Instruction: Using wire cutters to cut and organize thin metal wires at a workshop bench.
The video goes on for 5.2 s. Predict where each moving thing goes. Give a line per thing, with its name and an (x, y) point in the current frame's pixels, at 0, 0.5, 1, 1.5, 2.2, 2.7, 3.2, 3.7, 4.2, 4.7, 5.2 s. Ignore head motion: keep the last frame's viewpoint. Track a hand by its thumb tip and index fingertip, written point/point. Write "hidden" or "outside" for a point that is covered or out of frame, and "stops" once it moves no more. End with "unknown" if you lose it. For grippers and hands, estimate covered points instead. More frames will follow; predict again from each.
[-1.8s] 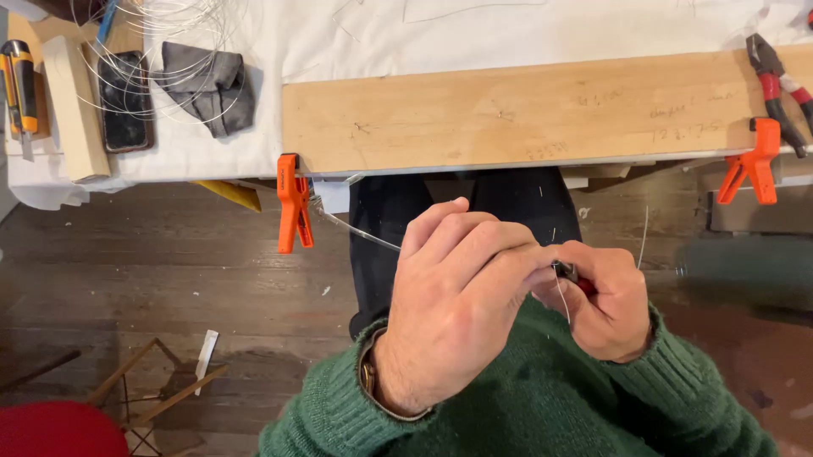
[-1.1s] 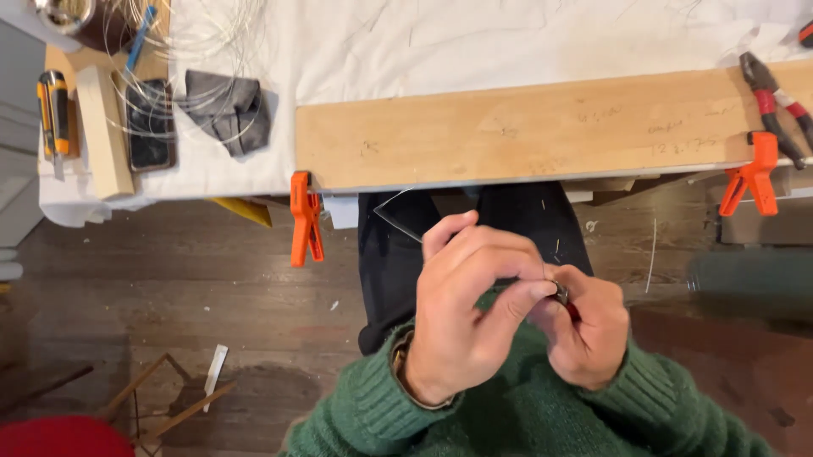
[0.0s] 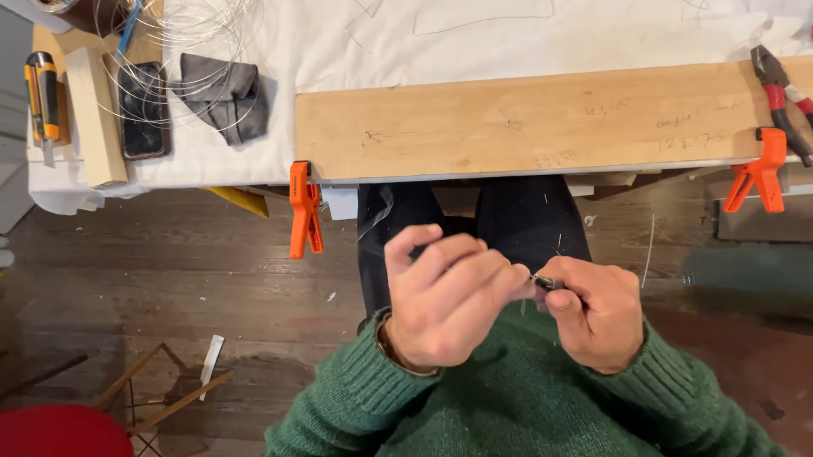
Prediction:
small red-handled cutting pliers: (551, 284) (548, 284) (550, 294) (548, 289) (547, 286) (554, 293) (540, 291) (541, 298) (534, 274) (538, 318) (535, 323)
left hand: (525, 282)/(514, 265) (515, 274)/(520, 255) (509, 289)/(511, 276) (510, 275)/(515, 265) (512, 273)/(490, 261) (520, 288)/(503, 233) (510, 290)/(510, 260) (511, 294)/(519, 264) (513, 305)/(507, 272) (510, 309)/(506, 275) (514, 314)/(508, 283)
right hand: (546, 289)/(545, 294) (545, 291)/(537, 294) (543, 302)/(545, 303) (543, 294)/(537, 293) (548, 289)/(534, 303) (553, 300)/(536, 302) (531, 306)/(519, 302) (518, 311)/(514, 290) (532, 290)/(519, 280) (522, 328)/(503, 325) (522, 336)/(502, 330)

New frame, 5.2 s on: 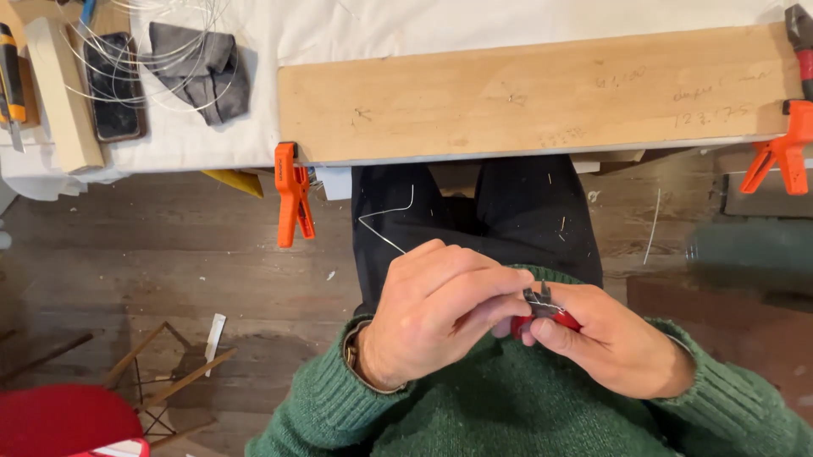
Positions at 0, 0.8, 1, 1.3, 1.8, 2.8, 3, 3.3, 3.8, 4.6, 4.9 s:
small red-handled cutting pliers: (546, 314) (549, 320) (549, 321) (551, 336) (563, 264) (595, 231) (590, 231) (555, 269) (569, 298) (569, 306) (572, 296)
thin bent metal wire: (405, 253) (419, 257) (418, 264) (424, 270) (504, 263) (494, 237) (480, 258) (481, 259) (487, 282) (533, 269) (503, 250)
left hand: (526, 308)/(522, 276) (528, 329)/(530, 294) (526, 336)/(527, 299) (527, 349)/(527, 317) (513, 267)/(515, 250) (478, 287)/(476, 262) (514, 283)/(533, 251) (519, 266)/(519, 255) (530, 300)/(531, 281) (531, 306)/(554, 281) (533, 309)/(548, 285)
right hand: (533, 328)/(511, 321) (524, 329)/(513, 308) (532, 334)/(519, 314) (525, 346)/(510, 320) (534, 281)/(527, 264) (569, 239)/(559, 252) (574, 240)/(559, 257) (540, 268)/(529, 272) (545, 306)/(531, 284) (548, 309)/(560, 299) (557, 296)/(563, 288)

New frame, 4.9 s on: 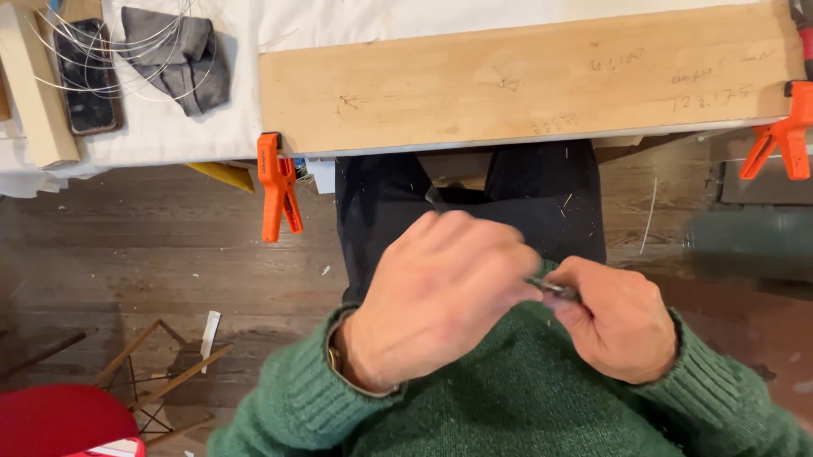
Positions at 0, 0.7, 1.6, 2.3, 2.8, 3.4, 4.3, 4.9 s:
small red-handled cutting pliers: (561, 292) (630, 205) (589, 278) (578, 277) (572, 275) (573, 282) (573, 279) (564, 294)
thin bent metal wire: (489, 248) (571, 197) (532, 230) (478, 254) (498, 248) (496, 269) (487, 262) (476, 270)
left hand: (518, 310)/(533, 285) (509, 324)/(501, 316) (577, 269)/(538, 252) (529, 286)/(543, 269) (549, 272)/(519, 262) (518, 283)/(527, 264) (524, 279)/(528, 265) (526, 289)/(519, 281)
right hand: (546, 292)/(552, 283) (606, 200)/(601, 219) (566, 280)/(548, 265) (556, 277)/(567, 279) (562, 279)/(546, 305) (550, 283)/(557, 288) (549, 281)/(562, 290) (539, 293)/(545, 286)

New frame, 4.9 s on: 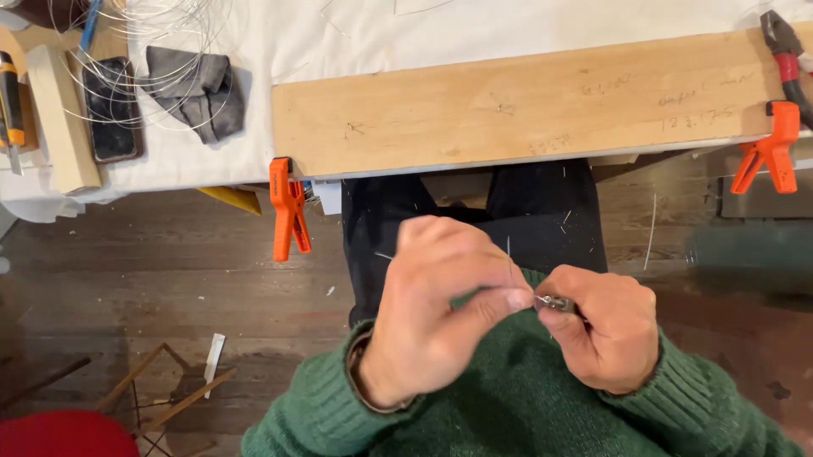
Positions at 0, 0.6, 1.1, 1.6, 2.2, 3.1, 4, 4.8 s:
small red-handled cutting pliers: (561, 305) (568, 222) (559, 210) (552, 238) (553, 236) (555, 207) outside outside
thin bent metal wire: (476, 282) (457, 198) (489, 161) (477, 214) (457, 213) (439, 213) outside hidden
left hand: (523, 299)/(516, 292) (530, 211)/(529, 158) (525, 183)/(553, 109) (526, 228)/(571, 161) (527, 219)/(561, 169) (495, 217)/(495, 212) (407, 107)/(415, 87) (404, 121)/(401, 88)
right hand: (537, 303)/(543, 296) (562, 223)/(545, 256) (555, 225)/(546, 239) (529, 251)/(532, 248) (546, 252)/(531, 224) (524, 217)/(530, 221) outside/(718, 12) unknown

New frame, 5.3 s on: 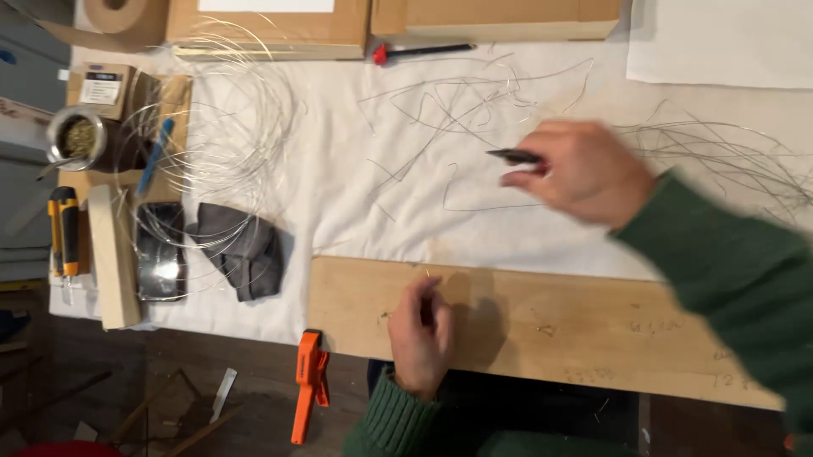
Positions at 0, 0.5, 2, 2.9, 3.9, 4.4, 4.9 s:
small red-handled cutting pliers: (527, 160) (608, 170) outside outside outside outside outside
thin bent metal wire: (506, 207) (565, 225) outside outside outside outside outside
left hand: (439, 300)/(432, 277) (441, 289)/(438, 260) outside outside outside outside outside
right hand: (509, 181)/(516, 155) (568, 173)/(580, 173) outside outside outside outside outside

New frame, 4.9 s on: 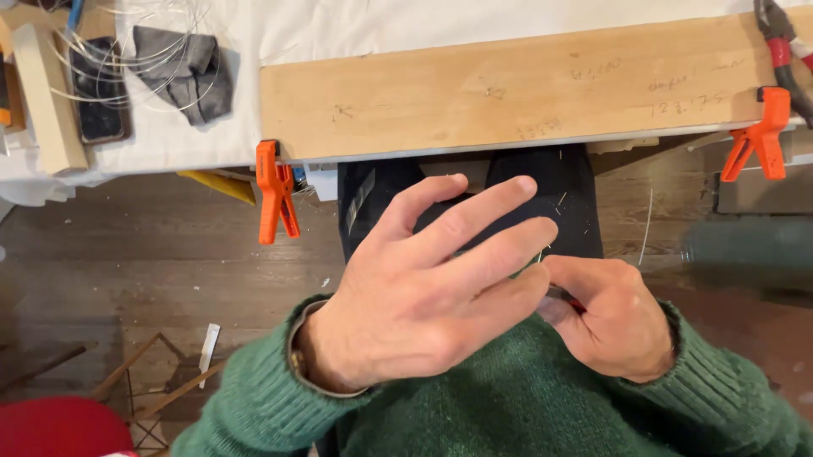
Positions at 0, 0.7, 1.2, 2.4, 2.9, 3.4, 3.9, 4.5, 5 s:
small red-handled cutting pliers: (564, 297) (567, 263) (653, 170) (553, 241) (548, 228) (543, 209) (539, 205) (528, 210) (518, 213)
thin bent metal wire: (438, 254) (481, 183) (571, 189) (435, 189) (409, 192) (421, 183) (394, 170) (390, 174) (391, 195)
left hand: (511, 296)/(530, 271) (501, 240)/(517, 238) (382, 341)/(387, 330) (522, 229)/(515, 222) (496, 235)/(501, 217) (512, 189)/(497, 171) (485, 195)/(490, 184) (485, 185)/(489, 175) (471, 198)/(469, 185)
right hand: (534, 296)/(530, 282) (537, 261)/(543, 273) (609, 178)/(601, 208) (537, 261)/(529, 281) (538, 233)/(553, 235) (541, 206)/(532, 237) (538, 198)/(536, 225) (532, 206)/(525, 256) (513, 205)/(524, 237)

